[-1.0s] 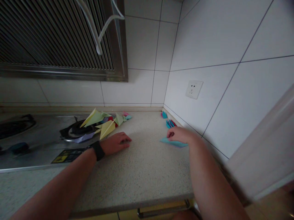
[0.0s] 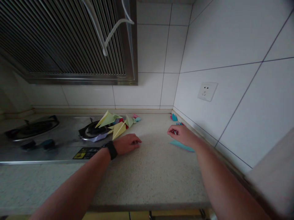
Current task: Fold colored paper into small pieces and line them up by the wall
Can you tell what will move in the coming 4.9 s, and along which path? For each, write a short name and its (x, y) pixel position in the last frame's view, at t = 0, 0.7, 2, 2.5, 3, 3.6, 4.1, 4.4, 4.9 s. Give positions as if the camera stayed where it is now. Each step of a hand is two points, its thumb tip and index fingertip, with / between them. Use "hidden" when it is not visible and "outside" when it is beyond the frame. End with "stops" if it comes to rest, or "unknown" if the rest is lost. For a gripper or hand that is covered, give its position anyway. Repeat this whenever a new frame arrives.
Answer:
left hand: (140, 146)/(141, 143) (140, 148)/(142, 144) (139, 146)/(140, 144) (139, 146)/(140, 144) (137, 145)/(139, 143) (136, 138)/(131, 132) (135, 134)/(130, 129) (134, 136)/(131, 129) (138, 140)/(143, 133)
right hand: (168, 133)/(169, 135) (153, 149)/(153, 150) (153, 149)/(152, 149) (153, 150)/(153, 149) (153, 150)/(153, 150) (153, 151)/(153, 150) (152, 150)/(153, 149) (153, 151)/(153, 149) (154, 146)/(154, 146)

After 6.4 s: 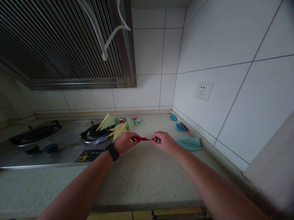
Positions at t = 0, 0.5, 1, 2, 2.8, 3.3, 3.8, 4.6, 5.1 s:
red folded paper piece: (144, 139) (146, 154) (146, 155) (148, 143) (149, 138) (148, 138) (147, 141) stops
left hand: (140, 141)/(142, 140) (143, 143)/(144, 144) (143, 148)/(143, 148) (145, 145)/(146, 146) (144, 141)/(146, 142) (146, 142)/(147, 145) (145, 140)/(145, 144) (145, 142)/(144, 147) (144, 143)/(142, 147)
right hand: (152, 141)/(151, 141) (148, 147)/(147, 145) (148, 151)/(145, 148) (150, 146)/(149, 143) (150, 141)/(149, 138) (149, 139)/(147, 139) (148, 140)/(147, 141) (146, 142)/(145, 143) (146, 143)/(146, 144)

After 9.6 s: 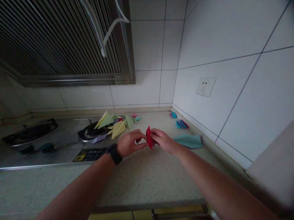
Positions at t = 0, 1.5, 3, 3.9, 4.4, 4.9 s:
left hand: (148, 145)/(148, 142) (147, 141)/(148, 142) (145, 141)/(147, 141) (143, 138)/(145, 137) (146, 140)/(146, 140) (144, 138)/(145, 139)

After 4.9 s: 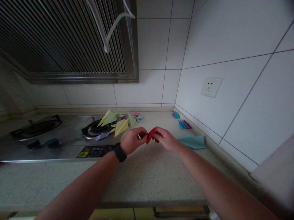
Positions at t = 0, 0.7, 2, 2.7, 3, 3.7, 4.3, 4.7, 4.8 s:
red folded paper piece: (151, 134) (155, 133) (149, 132) (151, 129) (160, 122) (149, 137) (156, 123) (179, 122) (179, 123)
left hand: (148, 137)/(148, 138) (148, 136)/(150, 140) (142, 130)/(140, 130) (141, 130)/(140, 129) (143, 136)/(143, 136) (144, 135)/(143, 139) (141, 132)/(140, 126) (143, 139)/(144, 133) (143, 140)/(144, 135)
right hand: (152, 135)/(151, 136) (156, 133)/(154, 134) (158, 134)/(157, 135) (161, 128)/(160, 130) (165, 127)/(166, 129) (158, 136)/(157, 136) (168, 134)/(159, 128) (182, 131)/(180, 130) (182, 132)/(181, 132)

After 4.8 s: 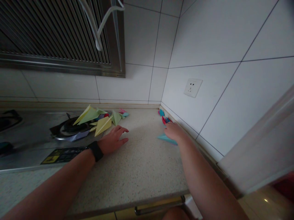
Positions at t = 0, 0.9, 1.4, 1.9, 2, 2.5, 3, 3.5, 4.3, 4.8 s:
light green paper plane: (91, 114) (91, 114) (91, 114) (91, 114) (91, 114) (91, 114) (91, 114) (90, 113) (89, 111) (141, 118)
left hand: (127, 139)/(129, 133) (128, 145)/(130, 141) (128, 145)/(130, 141) (128, 145)/(130, 141) (128, 145)/(130, 141) (128, 145)/(130, 140) (126, 141)/(128, 137) (75, 109)/(87, 116) (83, 108)/(92, 114) (122, 119)/(130, 123)
right hand: (166, 128)/(165, 129) (162, 129)/(165, 129) (162, 129)/(165, 128) (152, 133)/(150, 130) (147, 139)/(144, 135) (140, 145)/(136, 141) (140, 144)/(136, 141) (141, 145)/(136, 141) (142, 145)/(137, 141) (138, 128)/(137, 125)

